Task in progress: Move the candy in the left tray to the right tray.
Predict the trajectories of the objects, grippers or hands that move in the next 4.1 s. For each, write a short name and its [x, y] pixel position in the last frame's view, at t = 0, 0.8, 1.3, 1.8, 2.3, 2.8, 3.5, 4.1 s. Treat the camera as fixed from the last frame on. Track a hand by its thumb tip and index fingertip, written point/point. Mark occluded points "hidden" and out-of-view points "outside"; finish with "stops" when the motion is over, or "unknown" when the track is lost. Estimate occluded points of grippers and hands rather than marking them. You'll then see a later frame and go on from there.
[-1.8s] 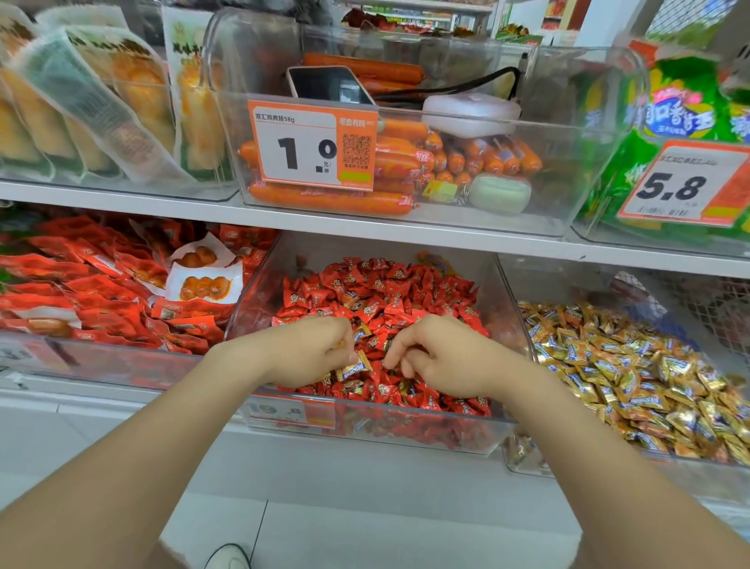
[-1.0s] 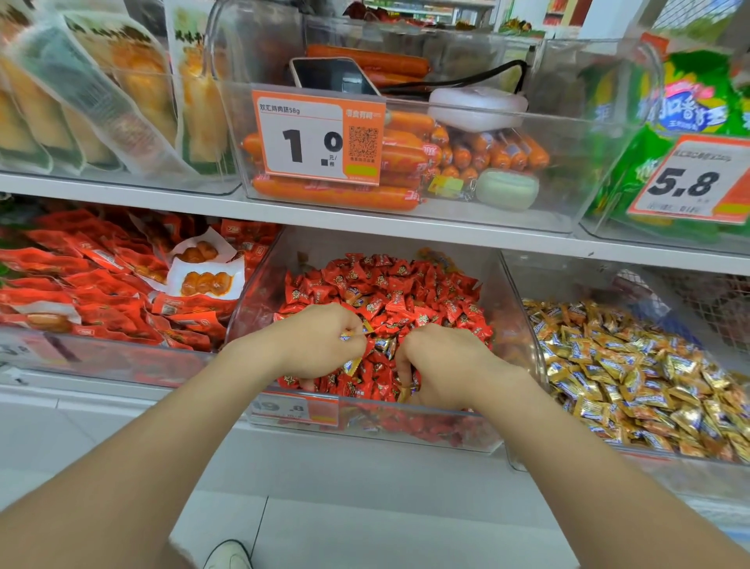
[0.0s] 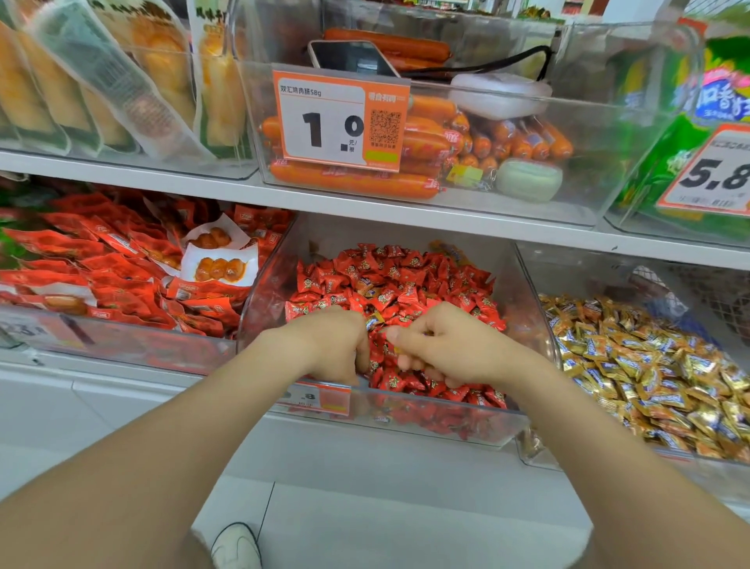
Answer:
handful of gold-wrapped candies: [357, 327] [343, 331] [346, 325] [351, 333] [339, 355] [342, 360] [341, 315] [357, 329]
handful of gold-wrapped candies: hidden hidden [414, 344] [405, 364] [409, 343] [425, 343] [403, 361] [420, 352]
left hand: [360, 392]/[363, 373] [343, 336]/[324, 336] [348, 331]/[357, 338] [373, 334]/[326, 352] [338, 378]/[350, 384] [327, 372]/[339, 388] [352, 335]/[347, 334] [394, 341]/[354, 364]
right hand: [393, 333]/[408, 367] [386, 397]/[397, 401] [402, 332]/[411, 338] [388, 388]/[402, 388] [393, 360]/[426, 365] [394, 353]/[401, 366] [389, 388]/[396, 388] [397, 362]/[395, 376]

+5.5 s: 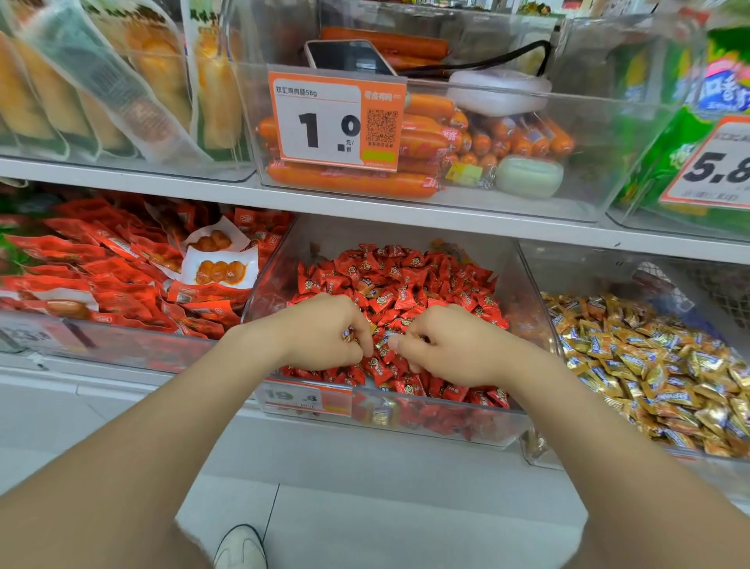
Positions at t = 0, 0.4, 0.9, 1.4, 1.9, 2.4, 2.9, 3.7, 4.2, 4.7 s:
handful of gold-wrapped candies: [348, 334] [340, 336] [329, 337] [362, 300] [636, 325] hidden hidden hidden hidden hidden
handful of gold-wrapped candies: [396, 343] [428, 346] [398, 362] [416, 312] [650, 335] hidden hidden hidden hidden hidden
scoop of red and gold candies: hidden hidden hidden hidden hidden hidden hidden [385, 328] [397, 314] [389, 334]
left hand: [356, 348]/[369, 358] [382, 416]/[377, 395] [351, 361]/[346, 364] [373, 304]/[368, 309] [645, 332]/[685, 323] [634, 386]/[632, 319] [434, 324]/[417, 311] [384, 371]/[337, 294] [380, 385]/[399, 316] [375, 368]/[367, 330]
right hand: [389, 335]/[422, 368] [392, 360]/[417, 380] [386, 384]/[384, 387] [417, 310]/[420, 332] [636, 342]/[630, 327] [689, 364]/[675, 323] [545, 341]/[504, 326] [400, 380]/[417, 318] [409, 372]/[403, 285] [420, 352]/[410, 344]

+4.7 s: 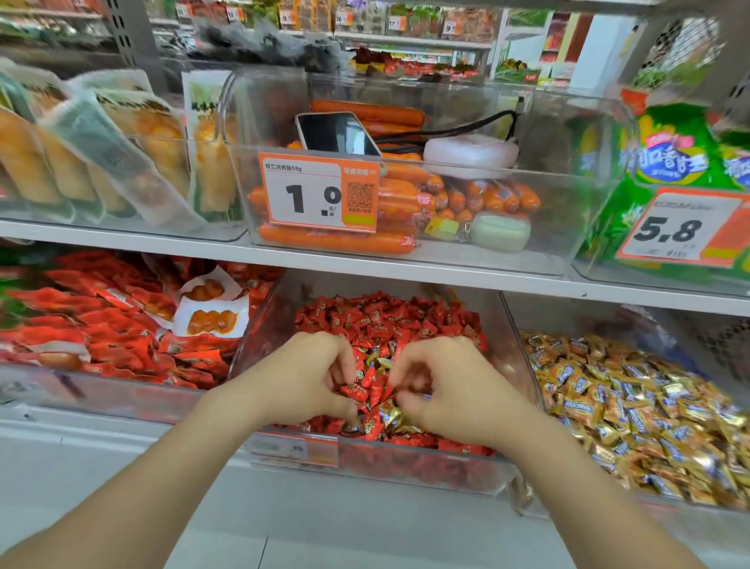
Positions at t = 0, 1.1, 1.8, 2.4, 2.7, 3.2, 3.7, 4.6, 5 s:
handful of gold-wrapped candies: hidden hidden hidden hidden hidden [359, 400] [361, 385] [364, 361] [357, 367]
handful of gold-wrapped candies: hidden hidden [424, 383] [415, 359] [431, 360] [417, 394] hidden hidden [407, 352]
left hand: [362, 416]/[354, 377] [347, 419]/[343, 425] [344, 397]/[346, 410] [350, 393]/[342, 391] [366, 380]/[352, 399] [372, 415]/[370, 417] [355, 351]/[363, 355] [359, 365]/[362, 364] [340, 354]/[345, 360]
right hand: [404, 399]/[395, 391] [443, 355]/[459, 381] [411, 388]/[410, 392] [392, 365]/[415, 380] [412, 359]/[397, 373] [399, 406]/[408, 413] [418, 349]/[404, 354] [382, 381]/[380, 370] [415, 337]/[430, 360]

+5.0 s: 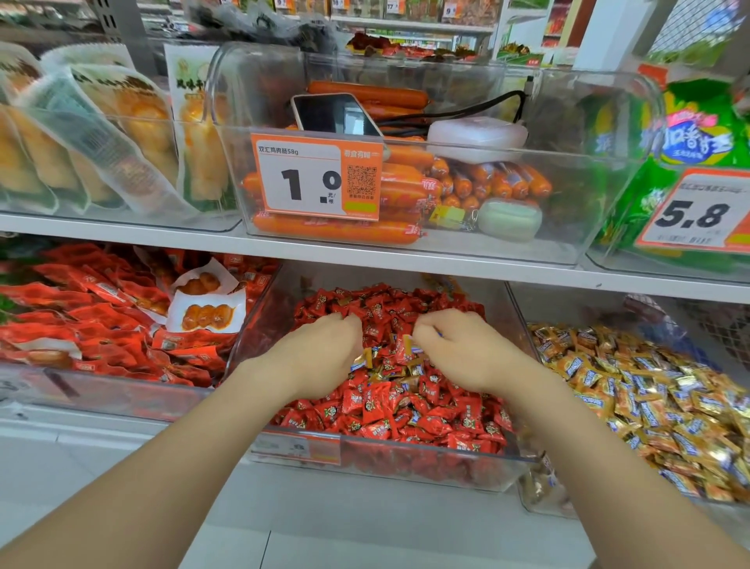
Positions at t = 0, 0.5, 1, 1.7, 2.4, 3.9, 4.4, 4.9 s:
handful of gold-wrapped candies: [359, 361] [364, 364] [370, 367] [392, 338] [636, 373] hidden hidden hidden
handful of gold-wrapped candies: [411, 346] [423, 351] [422, 361] [447, 337] [646, 388] hidden hidden hidden
scoop of red and gold candies: hidden hidden hidden hidden hidden [382, 371] [400, 378] [404, 386]
left hand: [342, 349]/[346, 355] [391, 347]/[362, 369] [378, 376]/[381, 379] [386, 313]/[382, 334] [661, 363]/[659, 375] [353, 423]/[363, 372] [377, 430]/[385, 356] [383, 410]/[393, 381]
right hand: [419, 330]/[435, 354] [431, 344]/[418, 359] [409, 367]/[416, 357] [427, 330]/[436, 338] [624, 405]/[614, 366] [400, 415]/[380, 343] [428, 412]/[393, 330] [453, 359]/[418, 337]

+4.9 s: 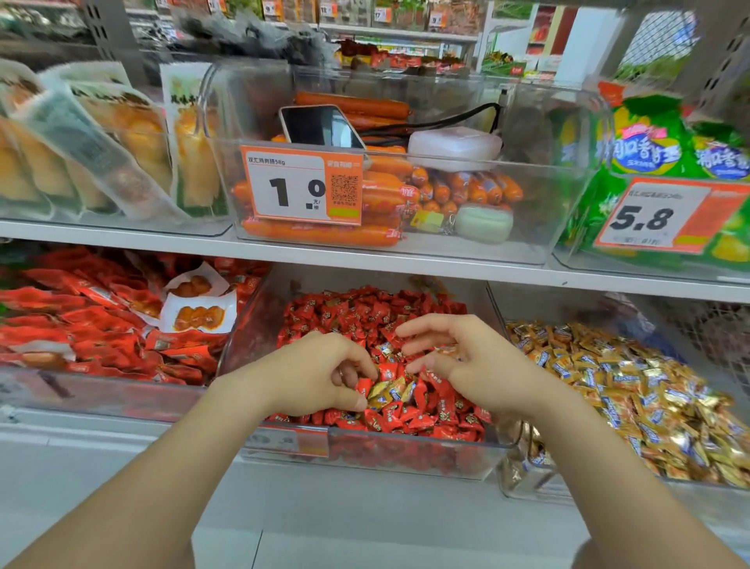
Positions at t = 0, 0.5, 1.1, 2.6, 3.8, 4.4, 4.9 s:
handful of gold-wrapped candies: hidden hidden [373, 375] hidden [360, 392] [353, 365] [347, 342]
handful of gold-wrapped candies: hidden hidden [414, 385] hidden [384, 391] [419, 337] [401, 373]
left hand: [369, 404]/[378, 376] [388, 404]/[386, 375] [370, 381]/[370, 390] [343, 354]/[361, 375] [375, 423]/[358, 397] [362, 351]/[347, 358] [357, 347]/[365, 358]
right hand: [434, 355]/[401, 334] [420, 361]/[401, 362] [405, 390]/[405, 385] [402, 337]/[430, 362] [367, 404]/[397, 384] [400, 340]/[423, 365] [389, 360]/[374, 369]

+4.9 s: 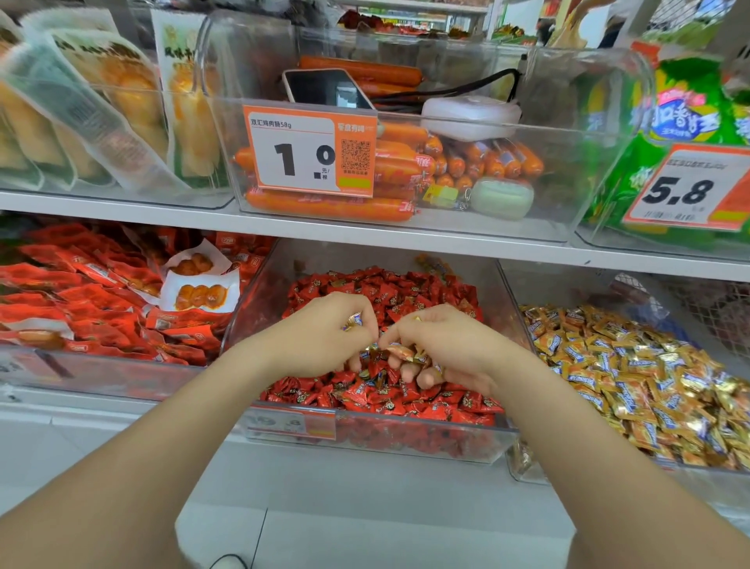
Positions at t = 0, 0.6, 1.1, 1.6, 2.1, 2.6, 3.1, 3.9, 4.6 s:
handful of gold-wrapped candies: [355, 323] [338, 365] [341, 359] [355, 345] [360, 345] [365, 344] [370, 344] [356, 332] [350, 327]
handful of gold-wrapped candies: [410, 355] [424, 337] [406, 354] hidden hidden hidden [401, 345] [409, 328] hidden
left hand: [366, 328]/[373, 340] [352, 402]/[348, 396] [361, 391]/[343, 393] [369, 355]/[368, 368] [340, 396]/[348, 383] [363, 318]/[313, 346] [369, 342]/[379, 338] [367, 331]/[350, 338] [367, 332]/[359, 335]
right hand: [398, 342]/[383, 351] [403, 308]/[387, 328] [375, 369]/[387, 379] [380, 371]/[398, 373] [387, 321]/[418, 347] [360, 397]/[377, 358] [382, 362]/[408, 360] [400, 341]/[390, 328] [381, 365]/[384, 342]

